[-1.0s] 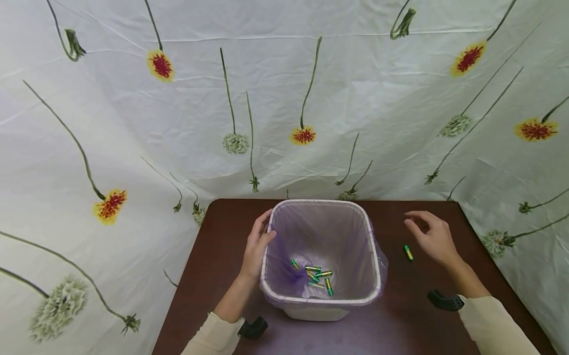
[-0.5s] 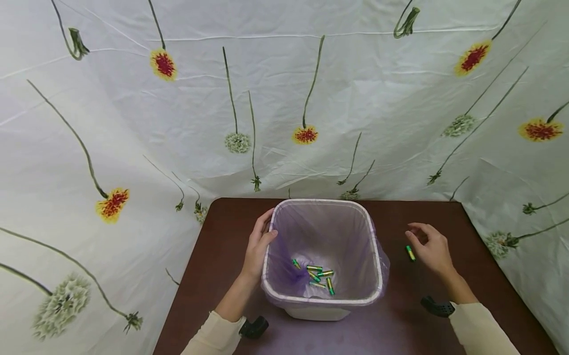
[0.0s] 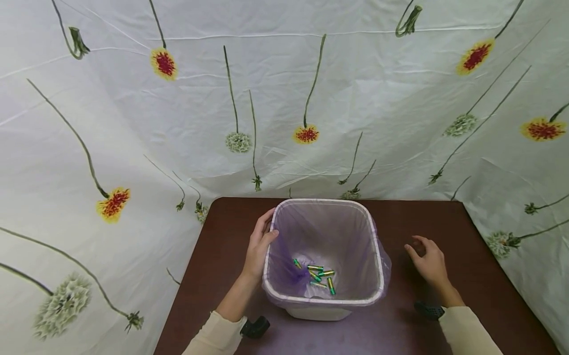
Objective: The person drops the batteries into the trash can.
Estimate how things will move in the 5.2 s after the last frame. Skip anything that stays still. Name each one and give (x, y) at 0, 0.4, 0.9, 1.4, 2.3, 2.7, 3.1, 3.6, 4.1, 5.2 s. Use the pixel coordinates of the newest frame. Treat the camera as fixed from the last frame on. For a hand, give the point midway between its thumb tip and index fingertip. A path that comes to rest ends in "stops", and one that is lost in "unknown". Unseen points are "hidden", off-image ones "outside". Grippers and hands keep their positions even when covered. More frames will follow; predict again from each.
green and gold battery: (411, 252) (411, 252) (414, 253) (419, 253) (419, 239) (413, 237) (410, 230) (409, 228) (413, 220) (367, 213)
right hand: (398, 240) (402, 252) (402, 253) (407, 251) (407, 238) (400, 235) (397, 229) (397, 228) (399, 220) (354, 214)

